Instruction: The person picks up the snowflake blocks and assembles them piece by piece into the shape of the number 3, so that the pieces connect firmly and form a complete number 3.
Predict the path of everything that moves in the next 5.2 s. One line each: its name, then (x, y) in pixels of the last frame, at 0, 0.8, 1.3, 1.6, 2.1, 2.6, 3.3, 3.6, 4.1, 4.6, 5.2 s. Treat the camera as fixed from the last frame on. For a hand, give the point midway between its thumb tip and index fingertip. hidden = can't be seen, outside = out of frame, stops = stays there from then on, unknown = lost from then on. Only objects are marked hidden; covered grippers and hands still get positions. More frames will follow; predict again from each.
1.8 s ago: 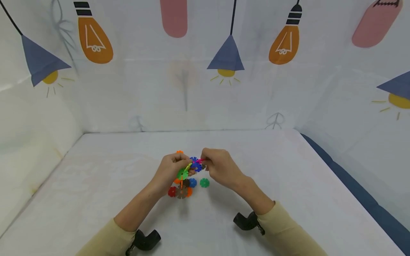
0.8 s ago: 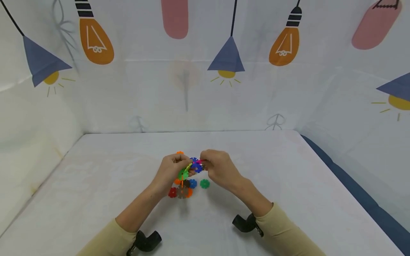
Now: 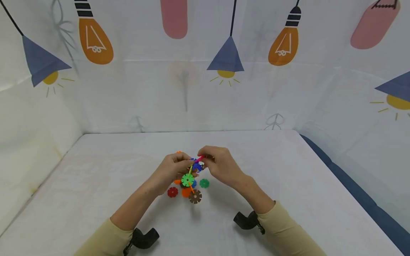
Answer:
green snowflake block: (204, 183) (204, 183) (204, 183) (203, 184) (204, 185) (205, 185) (203, 173) (204, 165) (209, 154) stops
right hand: (200, 161) (201, 173) (203, 186) (203, 188) (206, 187) (207, 185) (204, 175) (206, 166) (209, 154) (208, 152) (206, 155)

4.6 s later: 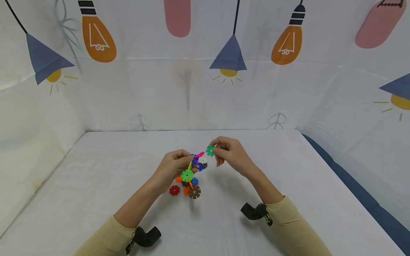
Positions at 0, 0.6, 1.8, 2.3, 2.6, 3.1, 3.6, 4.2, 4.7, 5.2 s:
multicolored snowflake block chain: (187, 176) (188, 177) (186, 177) (187, 177) (187, 177) (184, 181) (181, 184) (176, 181) stops
green snowflake block: (211, 151) (208, 153) (203, 154) (204, 153) (204, 152) (200, 158) (197, 162) (191, 157) stops
right hand: (210, 151) (208, 153) (204, 153) (204, 152) (205, 152) (201, 159) (198, 162) (195, 166) (189, 187) (187, 193)

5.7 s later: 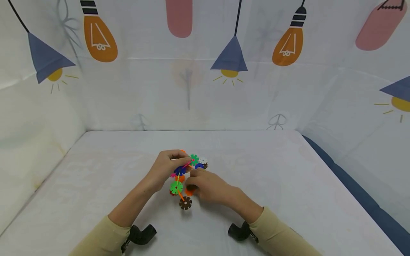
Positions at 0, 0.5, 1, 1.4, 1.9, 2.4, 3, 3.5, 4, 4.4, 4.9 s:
brown snowflake block: (192, 187) (194, 178) (197, 169) (200, 161) (200, 157) (198, 156) (198, 156) stops
right hand: (190, 193) (193, 187) (199, 170) (202, 163) (202, 160) (201, 160) stops

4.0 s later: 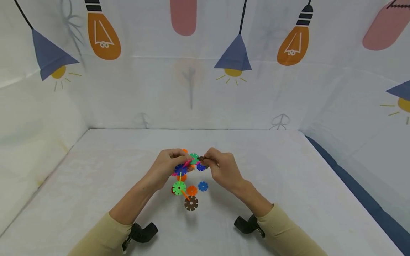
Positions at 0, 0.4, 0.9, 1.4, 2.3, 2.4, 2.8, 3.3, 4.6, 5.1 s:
multicolored snowflake block chain: (180, 181) (180, 181) (181, 182) (181, 183) (182, 181) (182, 181) (188, 186) (185, 183) stops
right hand: (203, 162) (203, 163) (204, 163) (205, 164) (206, 161) (206, 159) (203, 158) (202, 167) (206, 191) (205, 190)

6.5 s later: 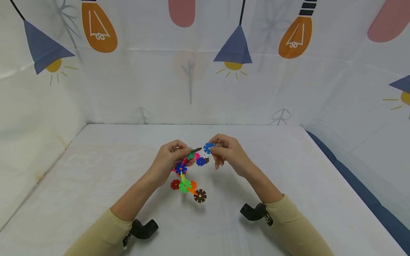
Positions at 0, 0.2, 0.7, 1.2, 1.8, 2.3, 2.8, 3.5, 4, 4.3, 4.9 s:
green snowflake block: (191, 155) (192, 157) (192, 158) (191, 160) (191, 160) (191, 161) (191, 162) (191, 163) (193, 158) (194, 159) (186, 167)
brown snowflake block: (196, 150) (198, 152) (197, 153) (197, 155) (197, 156) (196, 157) (196, 158) (196, 159) (198, 153) (198, 155) hidden
light blue snowflake block: (209, 148) (209, 148) (206, 150) (206, 152) (205, 152) (204, 154) (204, 154) (205, 156) (206, 149) (205, 151) (198, 157)
left hand: (189, 151) (191, 152) (191, 154) (190, 155) (190, 156) (189, 157) (190, 158) (190, 159) (192, 155) (195, 155) (196, 158)
right hand: (209, 150) (209, 150) (207, 153) (206, 154) (205, 155) (205, 155) (205, 157) (205, 158) (207, 151) (207, 153) (200, 158)

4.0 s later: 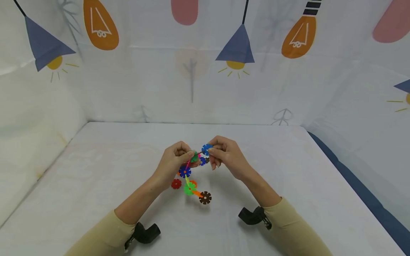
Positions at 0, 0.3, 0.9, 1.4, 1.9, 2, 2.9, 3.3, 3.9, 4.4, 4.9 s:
multicolored snowflake block chain: (187, 181) (187, 180) (181, 185) stops
green snowflake block: (194, 158) (195, 159) (187, 167) stops
brown snowflake block: (199, 153) (198, 155) hidden hidden (188, 158) (188, 158) (189, 158) (189, 159) hidden hidden hidden
light blue snowflake block: (207, 149) (206, 151) (200, 157) (196, 153) (194, 152) (194, 152) (195, 152) stops
dark blue snowflake block: (202, 161) (202, 161) (202, 161) (202, 161) (204, 168) (204, 169) (208, 170) (208, 169) (206, 158) stops
right hand: (208, 151) (208, 153) (201, 158) (202, 160) (200, 172) (201, 173) (207, 172) (206, 173) (206, 160) stops

